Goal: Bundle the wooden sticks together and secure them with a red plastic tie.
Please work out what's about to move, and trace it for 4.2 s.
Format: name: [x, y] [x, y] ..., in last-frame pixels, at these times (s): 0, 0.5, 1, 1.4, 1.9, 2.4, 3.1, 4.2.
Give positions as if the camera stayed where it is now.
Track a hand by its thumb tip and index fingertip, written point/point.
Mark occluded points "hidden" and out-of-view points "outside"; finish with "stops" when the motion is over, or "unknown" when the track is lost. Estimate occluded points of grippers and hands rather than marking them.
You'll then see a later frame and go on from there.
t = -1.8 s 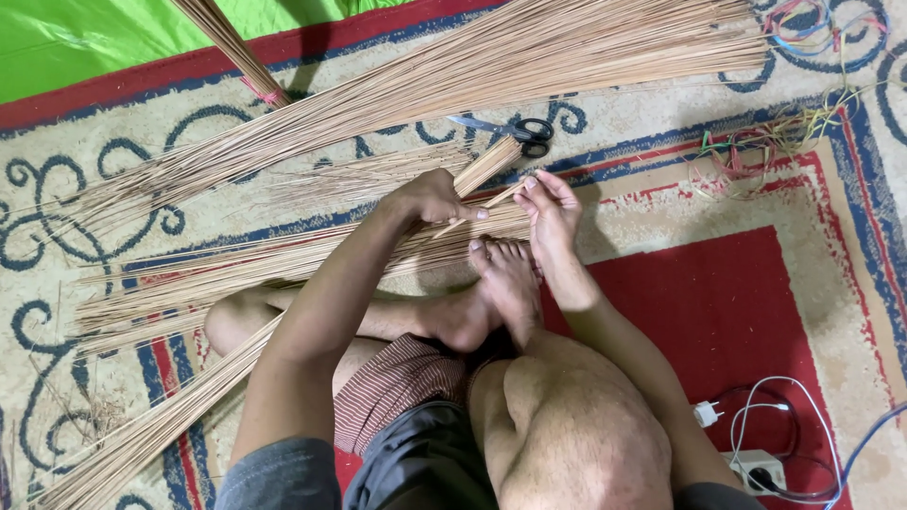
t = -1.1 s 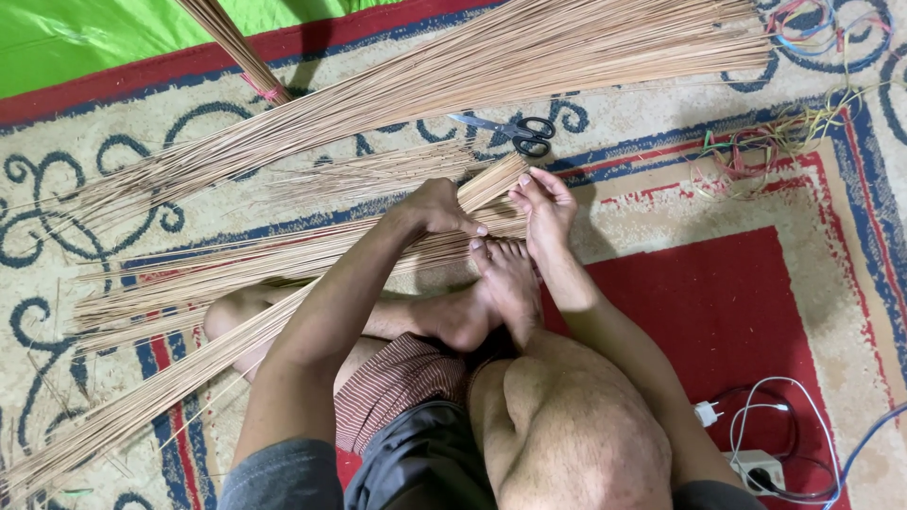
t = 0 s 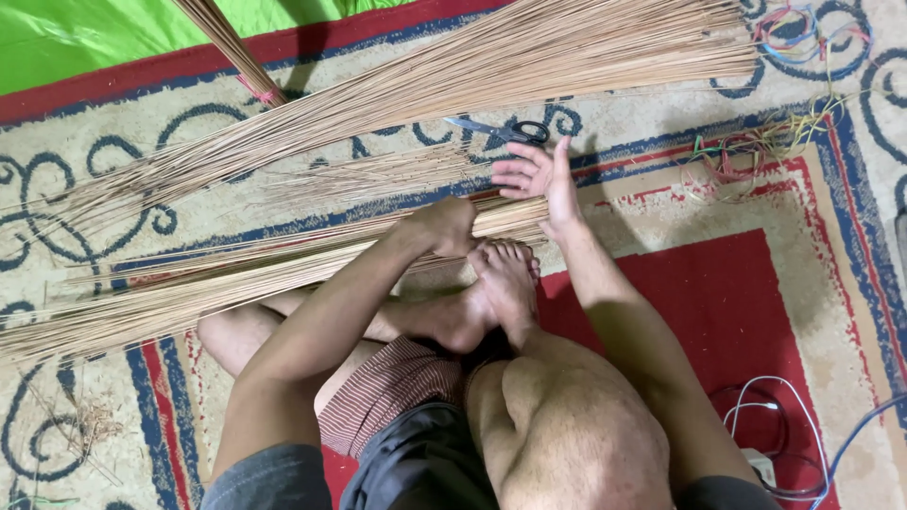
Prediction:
bundle of thin wooden sticks: [276, 278] [259, 248] [266, 288] [267, 277] [266, 298] [261, 280] [267, 275] [258, 279]
left hand: [480, 252]/[465, 244] [458, 241]/[447, 236] [471, 256]/[461, 254] [460, 243]/[454, 237] [465, 261]/[451, 262] [450, 253]/[441, 249] stops
right hand: [575, 138]/[509, 146] [499, 244]/[505, 227] [508, 213]/[508, 208] [504, 245]/[512, 229] [505, 230]/[503, 222] [500, 244]/[499, 233] [494, 246]/[494, 218] [612, 117]/[559, 118]

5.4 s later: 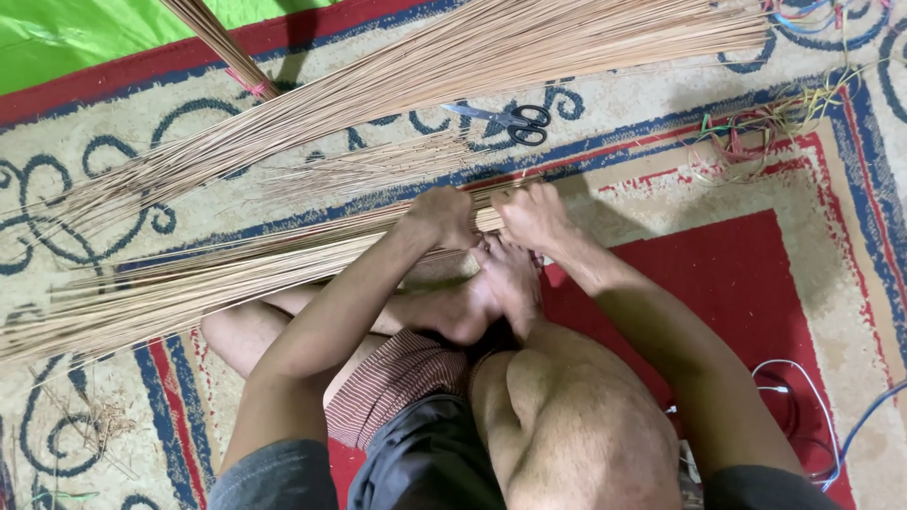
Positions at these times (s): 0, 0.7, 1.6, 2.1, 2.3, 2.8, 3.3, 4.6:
bundle of thin wooden sticks: [269, 273] [295, 272] [307, 290] [346, 260] [354, 262] [312, 282] [296, 285] [282, 290]
red plastic tie: [735, 146] [735, 146] [735, 146] [757, 142] [729, 131] [593, 151] [636, 140] [484, 227]
green plastic tie: [707, 127] [707, 127] [707, 127] [707, 127] [714, 126] [635, 147] [681, 123] [624, 167]
thin yellow and red string: hidden hidden [605, 161] [607, 157] [607, 157] [609, 157] [611, 157] [582, 165]
left hand: [473, 244]/[457, 232] [501, 237]/[490, 218] [484, 232]/[475, 224] [524, 219]/[534, 227] [524, 225]/[531, 227] [479, 217]/[472, 210] [470, 219]/[468, 215] [478, 216]/[460, 206]
right hand: [505, 228]/[509, 215] [627, 142]/[645, 128] [586, 182]/[574, 175] [715, 175]/[732, 151] [679, 180]/[697, 153] [594, 176]/[593, 170] [644, 160]/[643, 159] [477, 189]/[480, 178]

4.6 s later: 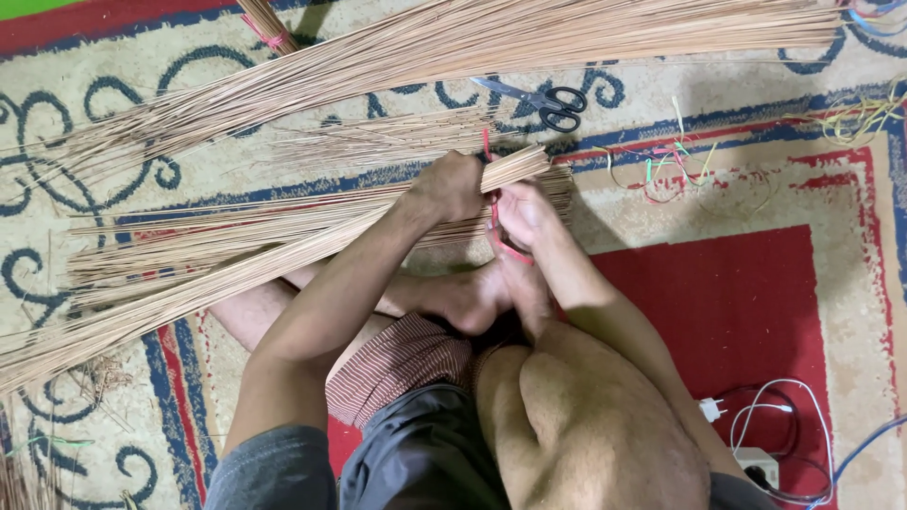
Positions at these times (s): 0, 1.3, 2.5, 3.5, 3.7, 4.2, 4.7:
bundle of thin wooden sticks: [276, 265] [280, 263] [278, 266] [263, 208] [269, 238] [263, 227] [258, 216]
red plastic tie: [496, 220] [501, 225] [495, 196] [512, 161] [497, 206] [521, 154] [494, 202]
left hand: [490, 205]/[471, 192] [495, 215]/[488, 174] [493, 219]/[495, 175] [481, 206]/[471, 195] [487, 224]/[477, 226] [472, 204]/[473, 202] [476, 208]/[462, 192]
right hand: [491, 174]/[496, 162] [486, 195]/[491, 180] [486, 206]/[499, 179] [522, 200]/[525, 187] [524, 185]/[529, 177] [520, 206]/[524, 191] [500, 210]/[495, 158]

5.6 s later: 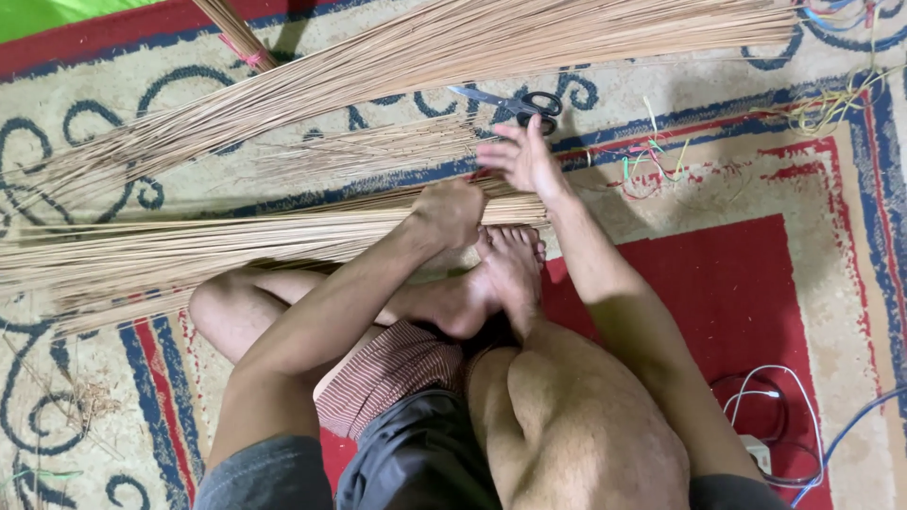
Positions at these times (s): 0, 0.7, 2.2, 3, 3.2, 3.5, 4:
bundle of thin wooden sticks: [269, 238] [256, 236] [268, 250] [242, 291] [244, 292] [243, 290] [259, 284]
red plastic tie: [475, 178] [485, 173] [501, 216] [488, 159] [510, 163] [514, 171] [474, 220]
left hand: [476, 235]/[466, 229] [451, 213]/[450, 210] [461, 225]/[450, 213] [419, 206]/[402, 196] [425, 204]/[411, 197] [432, 209]/[414, 198] [454, 211]/[445, 201]
right hand: [544, 114]/[497, 124] [495, 222]/[499, 203] [532, 103]/[472, 138] [510, 140]/[504, 136] [536, 165]/[533, 156] [528, 166]/[526, 162] [465, 186]/[467, 187]

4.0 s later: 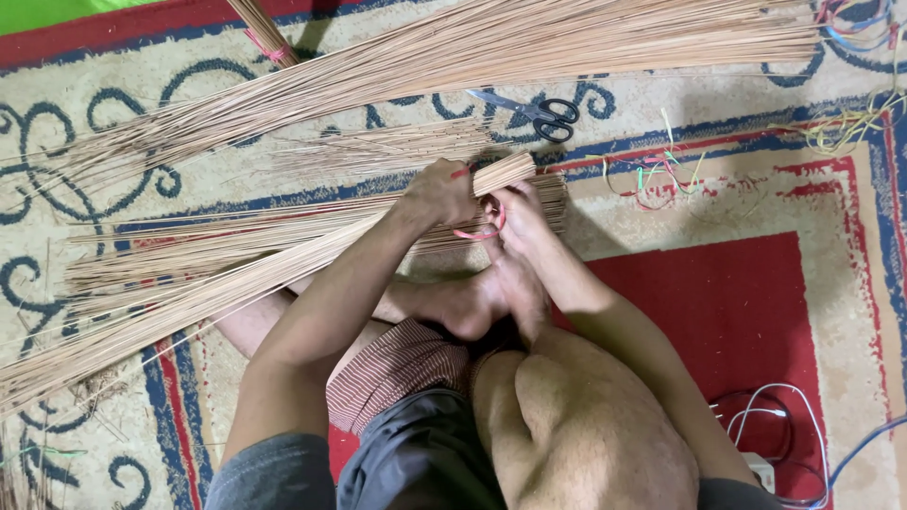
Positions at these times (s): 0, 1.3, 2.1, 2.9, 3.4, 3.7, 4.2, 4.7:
bundle of thin wooden sticks: [276, 272] [271, 278] [281, 272] [289, 255] [286, 265] [284, 259] [280, 242] [286, 240]
red plastic tie: [490, 220] [493, 212] [521, 220] [511, 205] [498, 186] [500, 205] [506, 189] [493, 187]
left hand: [472, 209]/[463, 199] [486, 219]/[485, 183] [492, 222]/[492, 195] [500, 246]/[494, 232] [492, 213]/[487, 204] [489, 211]/[484, 195] [481, 200]/[481, 190] [490, 201]/[490, 190]
right hand: [483, 185]/[485, 186] [481, 210]/[487, 196] [532, 236]/[517, 218] [499, 188]/[506, 161] [509, 195]/[502, 200] [504, 207]/[497, 215] [521, 202]/[523, 214] [522, 209]/[515, 214]

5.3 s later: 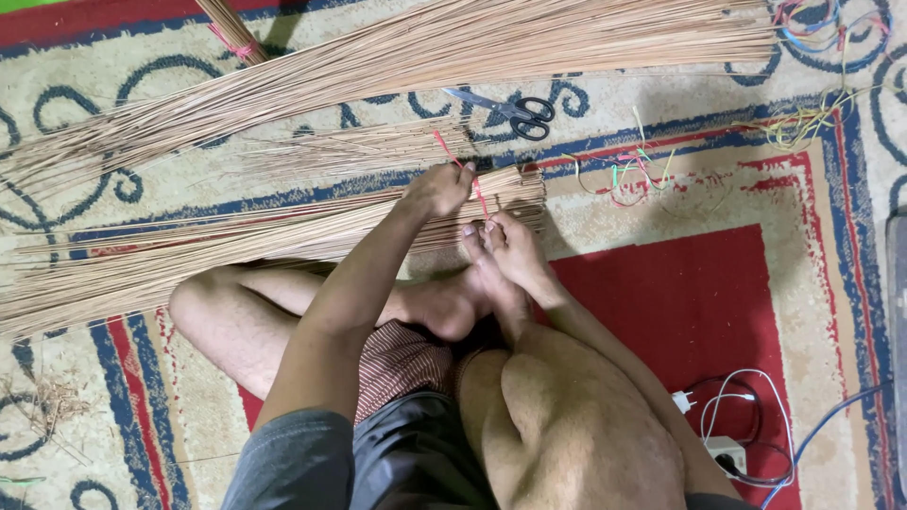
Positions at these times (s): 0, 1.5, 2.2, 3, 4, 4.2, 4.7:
left hand: [472, 174]/[465, 201] [473, 175]/[462, 192] [471, 165]/[461, 183] [469, 179]/[464, 195] [478, 185]/[470, 191] [481, 181]/[469, 186] [480, 178]/[472, 182]
right hand: [491, 227]/[485, 234] [485, 200]/[483, 205] [481, 212]/[479, 221] [478, 199]/[482, 181] [484, 189]/[479, 180] [479, 193]/[474, 184] [472, 186]/[468, 184]

